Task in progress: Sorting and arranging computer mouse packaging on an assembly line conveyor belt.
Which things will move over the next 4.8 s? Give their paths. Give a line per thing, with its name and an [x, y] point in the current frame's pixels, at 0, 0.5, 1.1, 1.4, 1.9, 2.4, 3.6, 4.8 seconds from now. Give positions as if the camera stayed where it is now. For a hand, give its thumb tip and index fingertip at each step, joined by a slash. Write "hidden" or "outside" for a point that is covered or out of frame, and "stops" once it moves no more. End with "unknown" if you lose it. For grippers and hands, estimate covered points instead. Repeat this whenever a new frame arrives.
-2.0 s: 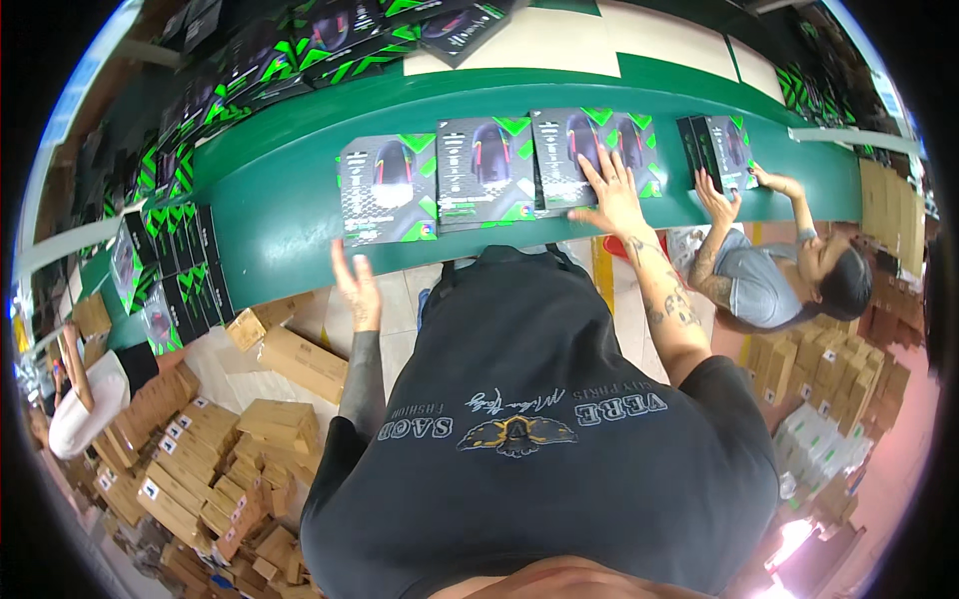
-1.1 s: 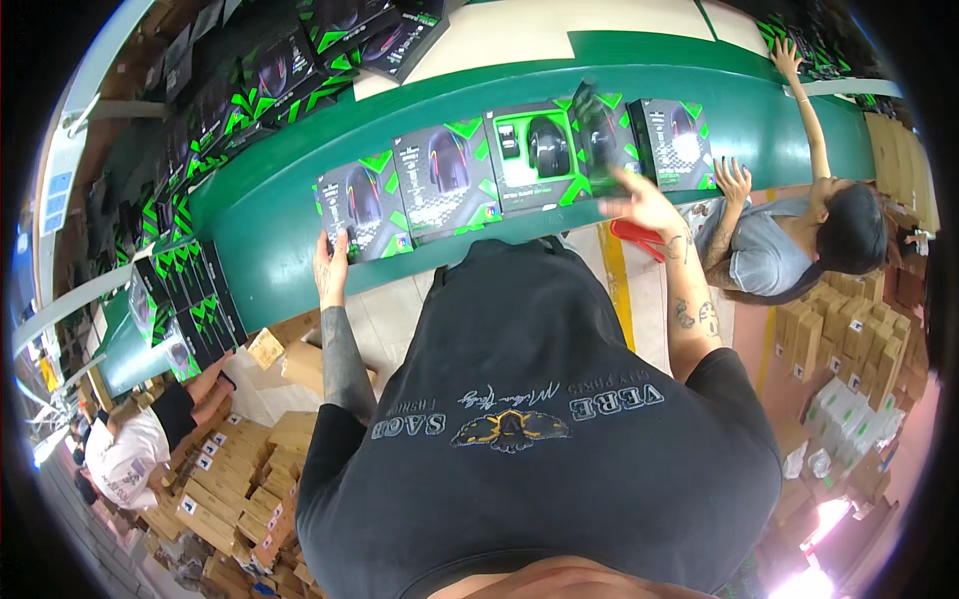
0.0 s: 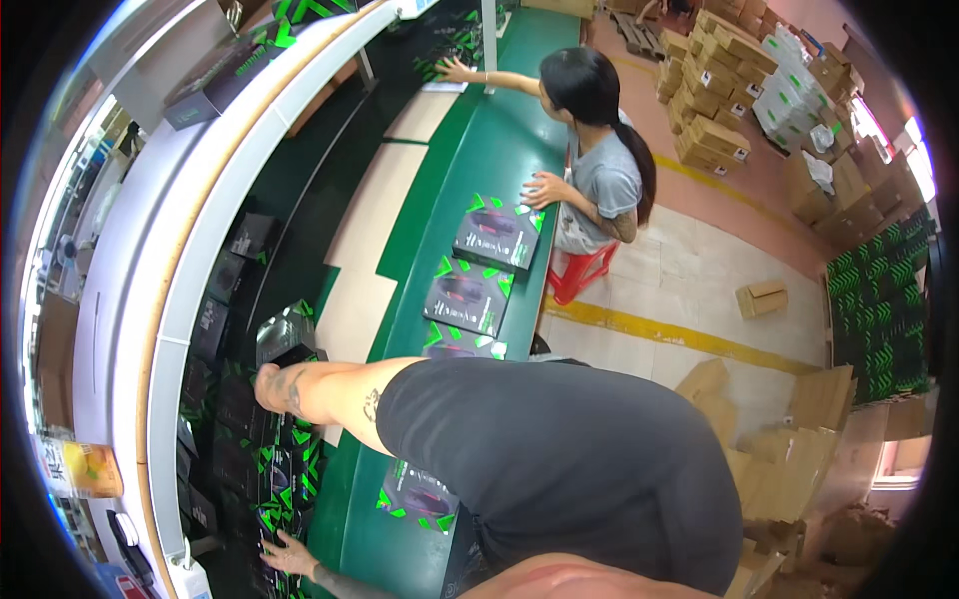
black and green mouse box: [420, 494] [416, 501] [442, 506] [443, 510] [471, 490] [416, 520] [404, 542] [413, 517]
black and green mouse box: [456, 431] [456, 431] [456, 431] [440, 418] [434, 433] [441, 446] [458, 502] [458, 502]
black and green mouse box: [465, 344] [465, 344] [465, 344] [465, 344] [465, 344] [465, 344] [439, 400] [470, 431]
black and green mouse box: [468, 295] [468, 295] [468, 295] [468, 295] [468, 295] [468, 295] [470, 345] [492, 322]
left hand: [275, 532]/[261, 542] [482, 495]/[431, 485] [450, 551]/[444, 551] [495, 559]/[478, 560] [511, 550]/[515, 542] [441, 569]/[438, 570] [491, 384]/[456, 378] [425, 496]/[386, 516]
right hand: [276, 393]/[270, 386] [402, 409]/[389, 403] [515, 424]/[474, 394] [509, 389]/[501, 369] [494, 376]/[501, 369] [494, 393]/[501, 385] [503, 331]/[480, 313] [496, 321]/[487, 282]

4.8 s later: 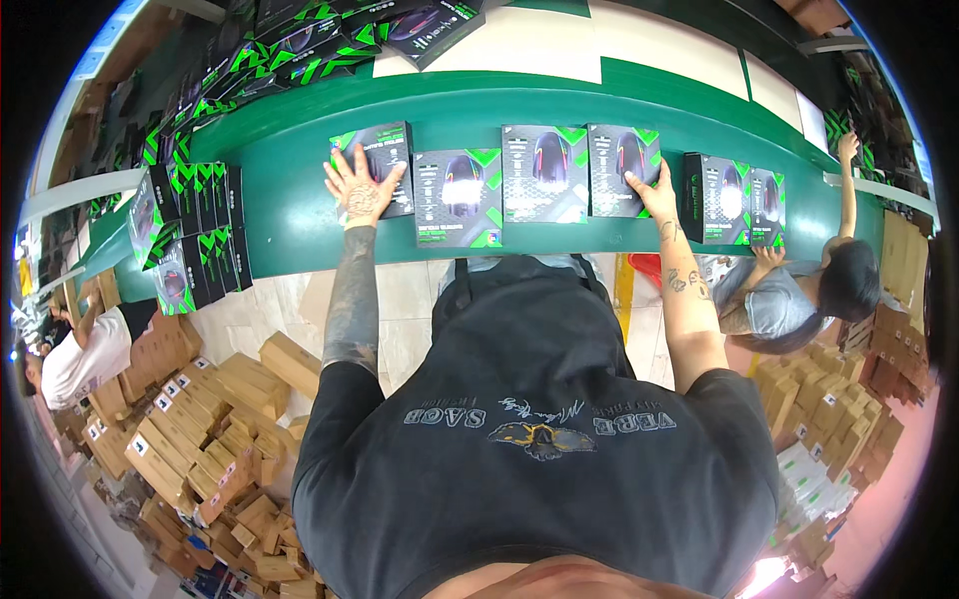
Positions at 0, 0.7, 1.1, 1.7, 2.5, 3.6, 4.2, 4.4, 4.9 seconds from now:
black and green mouse box: [375, 168] [361, 207] [360, 214] [349, 220] hidden hidden hidden hidden hidden
black and green mouse box: [458, 198] [458, 198] [458, 198] [429, 201] [460, 22] stops
black and green mouse box: [544, 174] [544, 174] [544, 174] [513, 192] [547, 15] stops
black and green mouse box: [623, 171] [616, 184] [605, 191] [590, 190] [626, 23] stops
black and green mouse box: [718, 199] [718, 199] [718, 199] [718, 199] [718, 199] [411, 160] [390, 166] stops
black and green mouse box: [766, 207] [766, 207] [766, 207] [766, 207] [759, 183] [480, 164] [472, 158] [472, 158] [487, 155]
black and green mouse box: hidden [798, 178] [798, 178] [798, 178] [798, 178] [597, 159] [570, 160] [568, 162] [583, 169]
left hand: [403, 170]/[358, 142] [439, 168]/[422, 161] [503, 159]/[490, 129] [338, 216]/[321, 213] [470, 127]/[453, 100] [372, 191]/[357, 193] [473, 216]/[457, 158] [467, 210]/[457, 169] [524, 202]/[539, 190]
right hand: [627, 175]/[659, 156] [620, 191]/[653, 166] [612, 199]/[645, 178] [607, 196]/[622, 186] [706, 165]/[724, 154] [594, 175]/[617, 163] [590, 209]/[607, 186] [641, 177]/[635, 191] [543, 223]/[565, 163]

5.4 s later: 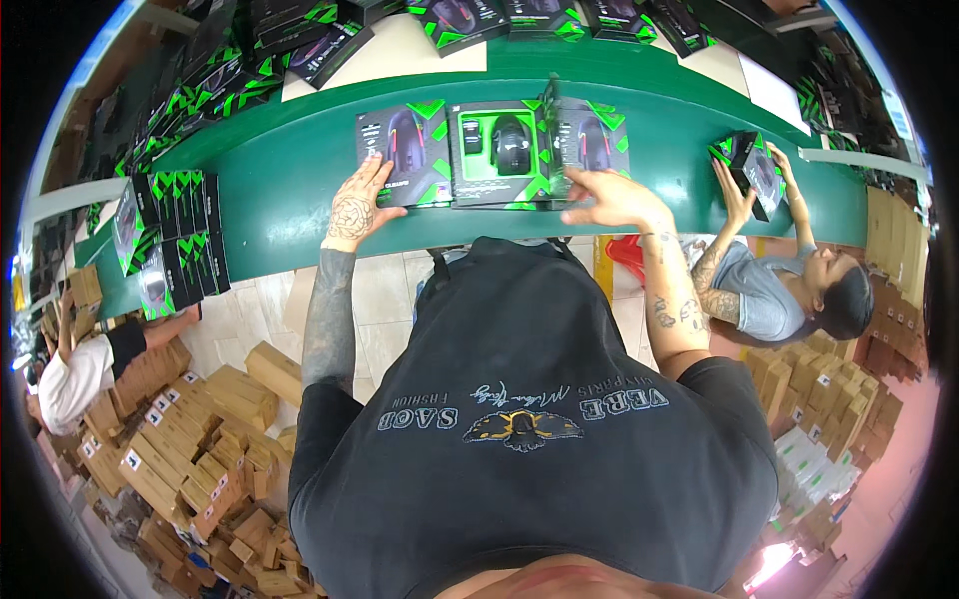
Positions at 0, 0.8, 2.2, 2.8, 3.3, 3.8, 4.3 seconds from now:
black and green mouse box: [499, 153] [530, 153] hidden hidden hidden hidden hidden
black and green mouse box: [752, 171] [752, 171] [752, 171] [752, 171] [752, 171] [449, 149] [463, 145]
black and green mouse box: hidden hidden [509, 147] [537, 132] [543, 137] [554, 153] [554, 153]
black and green mouse box: hidden hidden [583, 164] [586, 154] [625, 160] stops
left hand: [402, 211]/[389, 159] [389, 175]/[364, 156] [487, 216]/[489, 156] [535, 199]/[505, 143] [550, 196]/[536, 145] [439, 203]/[412, 158] [501, 191]/[499, 161]
right hand: [569, 205]/[571, 178] [496, 187]/[499, 159] [567, 221]/[581, 164] [649, 167]/[639, 177] [548, 190]/[566, 152] [560, 221]/[550, 182] [525, 156]/[533, 133]

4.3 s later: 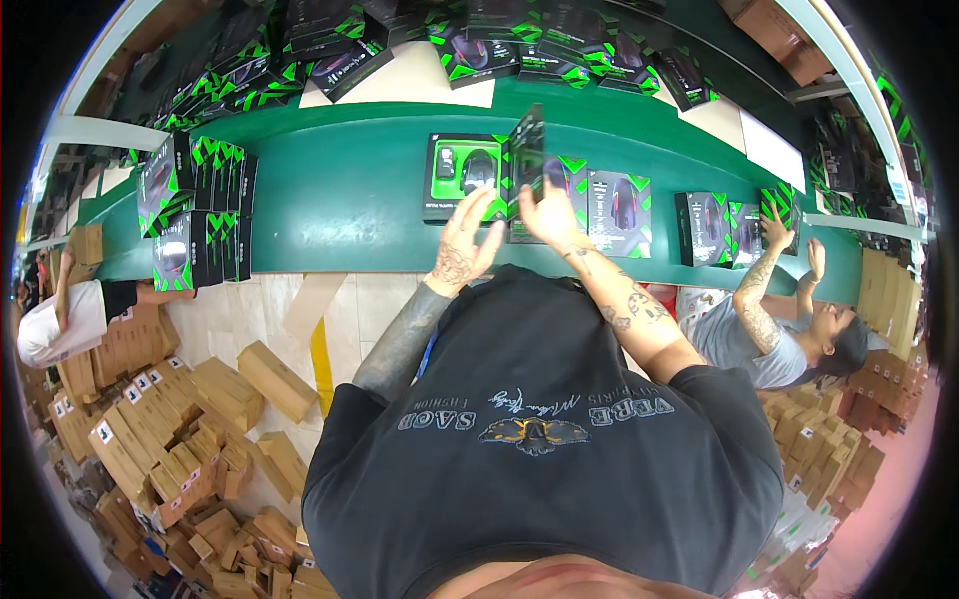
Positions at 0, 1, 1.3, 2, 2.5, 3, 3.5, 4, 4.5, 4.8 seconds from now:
black and green mouse box: [466, 177] [422, 117] outside hidden hidden hidden hidden hidden hidden hidden
black and green mouse box: [554, 195] [529, 125] [578, 24] hidden hidden hidden hidden hidden hidden hidden
black and green mouse box: [619, 213] [621, 143] [657, 58] hidden hidden hidden hidden hidden hidden hidden
black and green mouse box: [704, 228] [704, 228] [704, 228] [682, 190] [558, 161] [540, 149] [540, 149] [540, 149] hidden hidden
black and green mouse box: [745, 234] [745, 234] [745, 234] [725, 218] [616, 175] hidden hidden hidden hidden hidden
black and green mouse box: hidden hidden hidden [734, 218] [619, 174] [582, 178] [588, 170] [593, 162] [568, 154] [568, 158]
black and green mouse box: hidden [840, 217] [840, 217] [749, 195] [703, 188] [671, 191] stops
left hand: [497, 224]/[498, 196] [402, 130]/[384, 107] [404, 13]/[378, 6] [601, 202]/[582, 165] [485, 180]/[460, 135] [526, 218]/[536, 158] [545, 218]/[554, 154] [536, 165]/[532, 145] [509, 168]/[498, 180] [516, 166]/[502, 188]
right hand: [524, 193]/[535, 171] [645, 149]/[645, 142] [661, 110]/[664, 107] [750, 218]/[743, 217] [621, 190]/[652, 167] [569, 236]/[588, 177] [595, 210]/[613, 184] [600, 188]/[629, 162] [596, 190]/[604, 180] [618, 175]/[601, 182]

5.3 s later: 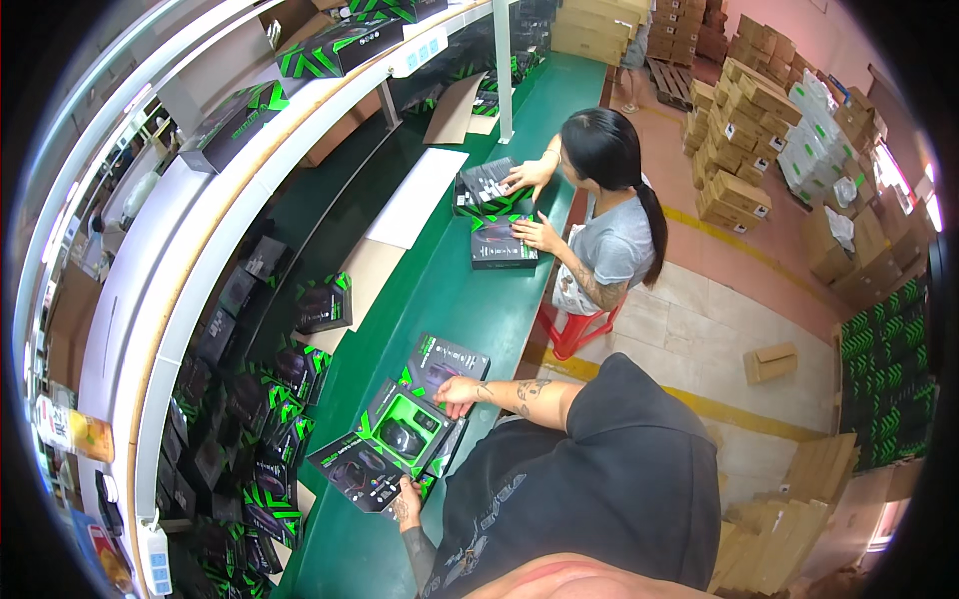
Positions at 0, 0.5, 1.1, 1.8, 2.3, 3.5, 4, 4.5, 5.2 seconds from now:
black and green mouse box: [406, 428] [405, 428] [404, 428] [404, 423] [404, 428] [403, 430] [406, 435] [410, 482] [396, 529]
left hand: [402, 474]/[418, 487] [402, 474]/[418, 488] [403, 474]/[417, 485] [403, 469]/[419, 484] [403, 473]/[420, 487] [402, 476]/[420, 491] [409, 482]/[422, 493] [441, 536]/[430, 530] [436, 545]/[396, 541]
right hand: [434, 397]/[437, 404] [434, 398]/[437, 405] [435, 396]/[438, 404] [435, 391]/[437, 399] [436, 395]/[437, 402] [436, 399]/[438, 406] [438, 405]/[442, 411] [458, 481]/[439, 456] [459, 425]/[457, 423]

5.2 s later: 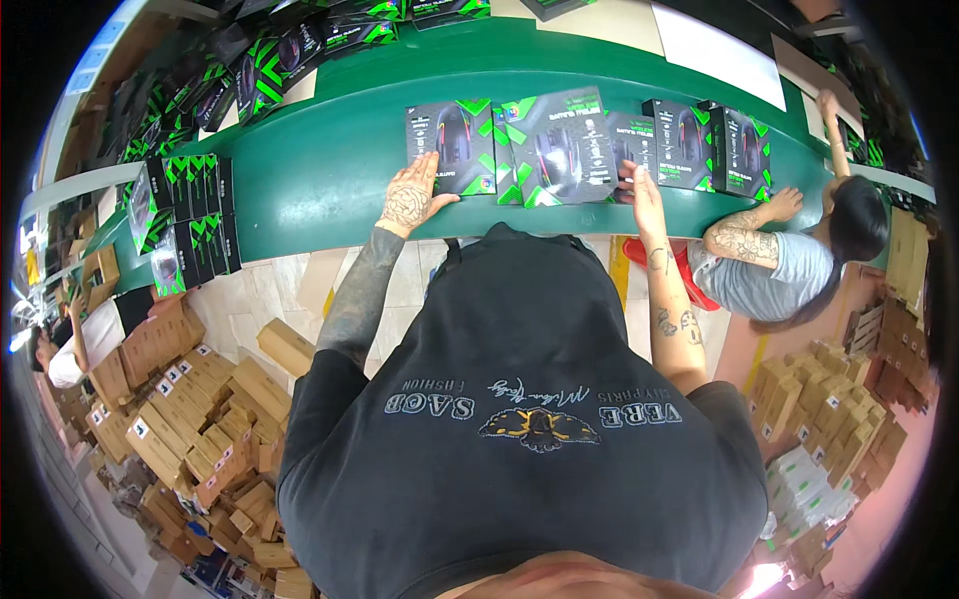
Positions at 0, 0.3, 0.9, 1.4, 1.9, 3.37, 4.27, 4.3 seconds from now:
black and green mouse box: hidden hidden hidden hidden [559, 147] [445, 173] [372, 160] [372, 160]
black and green mouse box: [557, 145] [561, 151] [579, 156] [543, 136] [467, 149] hidden hidden hidden
black and green mouse box: [451, 147] [452, 135] [457, 134] [457, 144] [457, 98] hidden hidden hidden
black and green mouse box: [632, 154] [632, 154] [632, 154] [632, 154] [632, 154] [514, 170] [451, 146] [451, 146]
black and green mouse box: [679, 145] [679, 145] [679, 145] [679, 145] [679, 145] [592, 143] [531, 117] [531, 117]
black and green mouse box: [739, 153] [739, 153] [739, 153] [739, 153] [739, 153] [661, 140] [600, 113] [600, 114]
black and green mouse box: hidden hidden hidden hidden [803, 163] [734, 156] [683, 137] [683, 137]
left hand: [456, 199]/[433, 154] [459, 183]/[422, 146] [529, 152]/[510, 100] [437, 173]/[406, 152] [438, 157]/[423, 132] [510, 205]/[481, 152] [579, 169]/[577, 119] [582, 178]/[581, 123]
right hand: [638, 169]/[626, 163] [595, 179]/[613, 158] [613, 175]/[618, 172] [581, 159]/[597, 146] [512, 162]/[516, 141] [717, 157]/[734, 143] [609, 161]/[635, 135] [611, 161]/[632, 143]

